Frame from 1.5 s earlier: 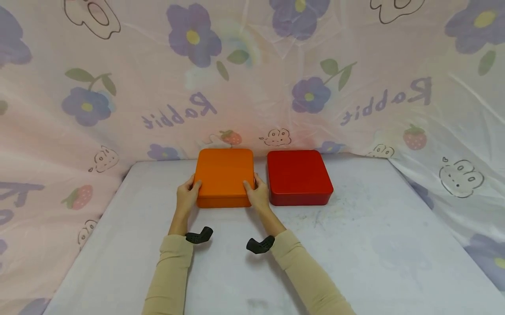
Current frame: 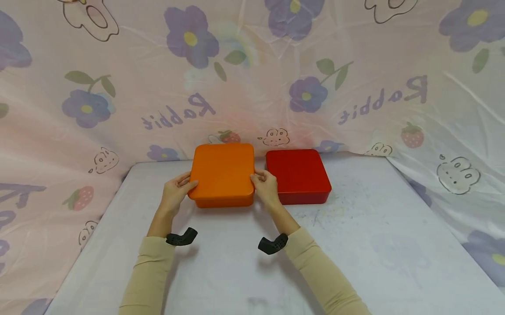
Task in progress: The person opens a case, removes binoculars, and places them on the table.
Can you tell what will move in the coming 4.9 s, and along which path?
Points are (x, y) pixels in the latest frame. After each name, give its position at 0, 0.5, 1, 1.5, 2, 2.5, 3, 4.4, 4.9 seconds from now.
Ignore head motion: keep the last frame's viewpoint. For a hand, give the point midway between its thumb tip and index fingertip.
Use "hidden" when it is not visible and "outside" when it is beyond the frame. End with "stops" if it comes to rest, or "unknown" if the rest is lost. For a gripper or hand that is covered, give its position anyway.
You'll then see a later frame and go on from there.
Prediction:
orange square tin lid: (223, 170) (219, 176) (218, 179) (217, 185) (214, 187) (212, 190) (208, 195) (195, 210) (190, 216)
left hand: (195, 177) (191, 182) (187, 185) (187, 190) (185, 193) (179, 191) (174, 194) (161, 209) (156, 215)
right hand: (254, 173) (251, 177) (250, 182) (250, 189) (248, 194) (247, 198) (243, 203) (230, 217) (224, 222)

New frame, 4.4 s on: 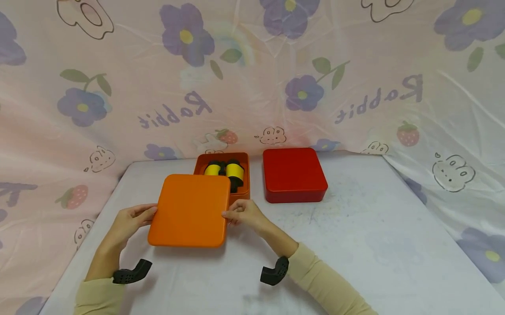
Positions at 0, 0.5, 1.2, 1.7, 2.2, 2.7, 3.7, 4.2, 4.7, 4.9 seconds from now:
orange square tin lid: (192, 208) (186, 214) (178, 221) (168, 228) (161, 232) (156, 237) (146, 241) stops
left hand: (157, 208) (152, 213) (144, 219) (133, 224) (127, 226) (122, 230) (112, 237) stops
right hand: (226, 216) (221, 221) (211, 230) (201, 237) (192, 242) (187, 245) (177, 247) stops

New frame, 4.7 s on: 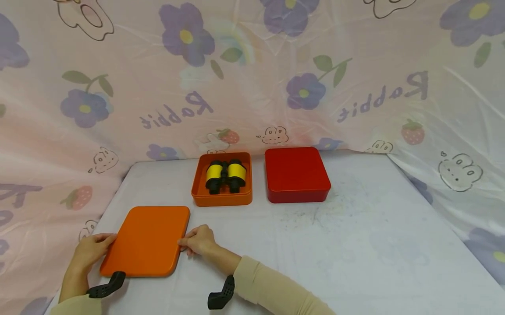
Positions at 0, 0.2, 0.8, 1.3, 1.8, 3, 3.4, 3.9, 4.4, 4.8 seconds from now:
left hand: (113, 236) (113, 237) (113, 237) (115, 239) (113, 234) (147, 205) (157, 196) (169, 187) (185, 180) (200, 173)
right hand: (179, 246) (179, 245) (178, 245) (177, 245) (178, 246) (198, 214) (208, 202) (218, 189) (227, 177) (240, 172)

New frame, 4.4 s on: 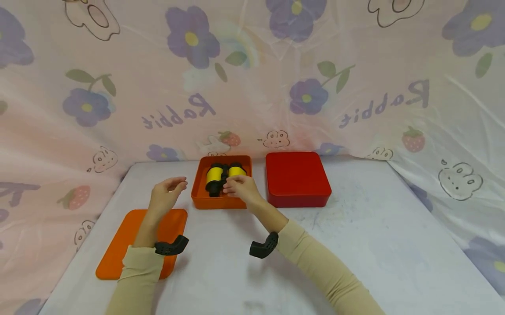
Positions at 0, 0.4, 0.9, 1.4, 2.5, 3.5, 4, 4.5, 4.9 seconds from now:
left hand: (185, 181) (201, 175) (203, 169) (205, 166) (207, 170) (209, 172) (211, 174) (210, 173) (210, 170)
right hand: (228, 180) (241, 174) (246, 169) stops

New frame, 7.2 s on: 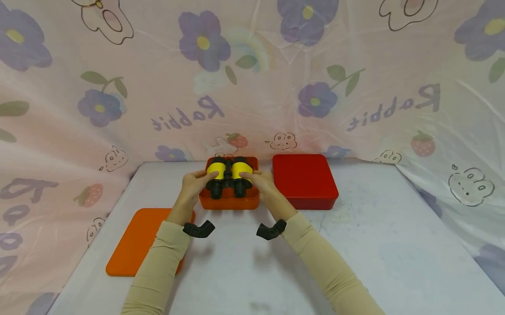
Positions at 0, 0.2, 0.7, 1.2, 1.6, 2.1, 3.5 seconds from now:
yellow and black binoculars: (229, 175) (229, 175) (229, 178) (230, 183) (230, 185) (230, 191) (229, 205)
left hand: (212, 171) (211, 171) (212, 174) (212, 179) (212, 182) (212, 187) (210, 201)
right hand: (248, 172) (248, 172) (249, 175) (250, 180) (250, 183) (250, 189) (251, 202)

